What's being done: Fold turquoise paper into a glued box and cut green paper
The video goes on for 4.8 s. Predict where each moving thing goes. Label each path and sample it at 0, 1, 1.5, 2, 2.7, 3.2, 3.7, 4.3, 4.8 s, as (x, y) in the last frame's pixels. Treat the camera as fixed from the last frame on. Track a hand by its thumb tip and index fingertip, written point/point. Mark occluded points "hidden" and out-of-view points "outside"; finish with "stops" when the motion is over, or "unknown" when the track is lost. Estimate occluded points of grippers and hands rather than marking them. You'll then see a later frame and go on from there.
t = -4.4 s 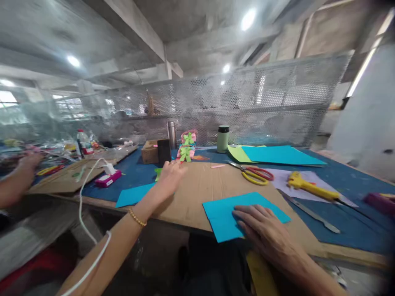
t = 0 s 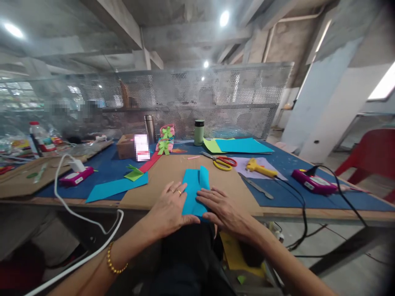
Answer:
creased turquoise paper sheet: (195, 193) (198, 194) (199, 194) (205, 196) (200, 189) (203, 178) (203, 181) stops
left hand: (199, 221)/(189, 195) (192, 208)/(193, 207) (191, 202)/(198, 202) (184, 211)/(183, 199) (176, 212)/(187, 200) (187, 170)/(180, 176) (182, 173)/(180, 163) stops
right hand: (202, 218)/(195, 199) (213, 215)/(195, 193) (217, 205)/(196, 198) (223, 211)/(219, 206) (227, 200)/(222, 200) (221, 175)/(229, 185) (222, 180)/(226, 171) (221, 179)/(228, 173) (221, 180)/(227, 174)

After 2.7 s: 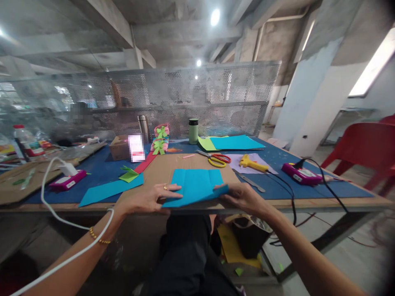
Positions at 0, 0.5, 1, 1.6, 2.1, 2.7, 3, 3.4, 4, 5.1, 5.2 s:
creased turquoise paper sheet: (196, 187) (198, 175) stops
left hand: (172, 210)/(183, 198) (182, 168)/(176, 175) (178, 171)/(176, 162) (178, 171)/(177, 163) (178, 172)/(175, 162) (178, 172)/(172, 162) (174, 172)/(166, 163) (173, 173)/(170, 167) (173, 174)/(176, 177) stops
right hand: (222, 196)/(217, 196) (216, 172)/(223, 181) (217, 177)/(221, 168) stops

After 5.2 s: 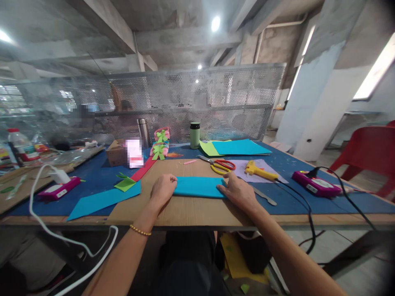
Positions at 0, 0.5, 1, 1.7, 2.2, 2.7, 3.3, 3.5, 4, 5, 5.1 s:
creased turquoise paper sheet: (199, 187) (198, 187) (199, 187) (201, 188) (206, 188) (207, 187) (206, 189) (207, 190) (204, 186) (197, 188) (196, 187)
left hand: (173, 183)/(177, 182) (173, 182)/(173, 186) (171, 181)/(173, 184) (185, 182)/(182, 183) (194, 187)/(188, 184) (193, 186)/(190, 182) (193, 187)/(188, 185) stops
right hand: (220, 185)/(224, 178) (220, 185)/(225, 178) (220, 185)/(224, 178) (219, 186)/(220, 184) (225, 185)/(222, 183) (206, 200)/(193, 190) (223, 211)/(217, 198) (232, 210)/(229, 201) (203, 210)/(204, 192) stops

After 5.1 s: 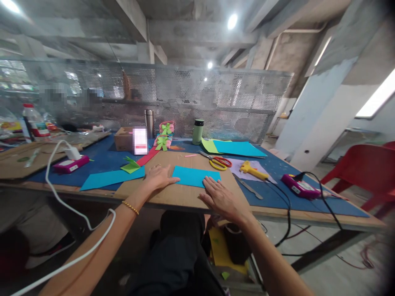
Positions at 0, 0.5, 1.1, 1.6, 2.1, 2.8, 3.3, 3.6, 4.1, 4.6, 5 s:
left hand: (180, 179)/(169, 165) (183, 182)/(190, 177) (193, 200)/(192, 181) (192, 200)/(192, 181) (194, 200)/(192, 182) (199, 185)/(193, 185) (184, 184)/(180, 185) (176, 175)/(172, 171) (192, 188)/(191, 181) (202, 212)/(197, 182) (201, 214)/(196, 182)
right hand: (199, 195)/(201, 183) (199, 195)/(201, 182) (192, 195)/(191, 186) (219, 197)/(217, 198) (200, 197)/(198, 184) (200, 197)/(199, 183) (200, 197)/(199, 183) (200, 196)/(199, 183) (201, 197)/(200, 183) (198, 196)/(194, 185) (210, 197)/(209, 193)

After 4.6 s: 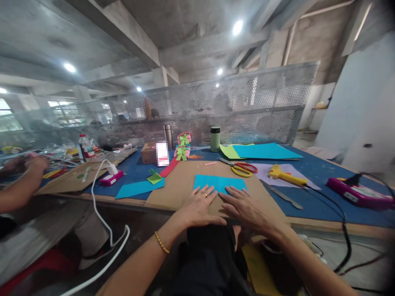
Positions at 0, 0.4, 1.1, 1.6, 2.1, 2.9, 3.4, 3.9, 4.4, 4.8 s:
left hand: (228, 223)/(219, 191) (227, 225)/(218, 191) (227, 225)/(218, 191) (226, 215)/(217, 197) (238, 198)/(227, 198) (202, 195)/(196, 193) (193, 185)/(191, 186) (231, 210)/(230, 196) (233, 212)/(230, 197) (224, 214)/(216, 195)
right hand: (222, 206)/(217, 195) (235, 207)/(234, 202) (219, 206)/(220, 203) (238, 204)/(243, 209) (241, 207)/(242, 208) (241, 207)/(243, 210) (240, 206)/(243, 211) (239, 208)/(242, 208) (228, 203)/(232, 205) (230, 204)/(233, 206)

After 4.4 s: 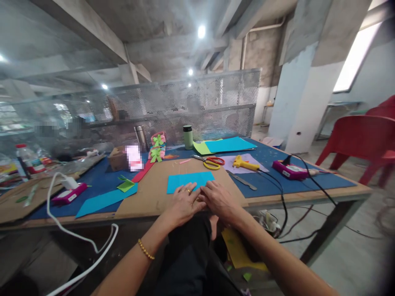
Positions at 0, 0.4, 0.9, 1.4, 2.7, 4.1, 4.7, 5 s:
left hand: (204, 202)/(202, 189) (197, 206)/(189, 189) (182, 207)/(172, 193) (186, 195)/(185, 187) (179, 188)/(180, 190) (185, 187)/(181, 185) (189, 186)/(190, 187) (200, 185)/(188, 185)
right hand: (200, 194)/(203, 196) (202, 195)/(205, 197) (204, 193)/(206, 197) (211, 191)/(216, 194) (211, 187)/(211, 189) (209, 185)/(211, 186) (212, 185)/(212, 186) (214, 185)/(215, 187)

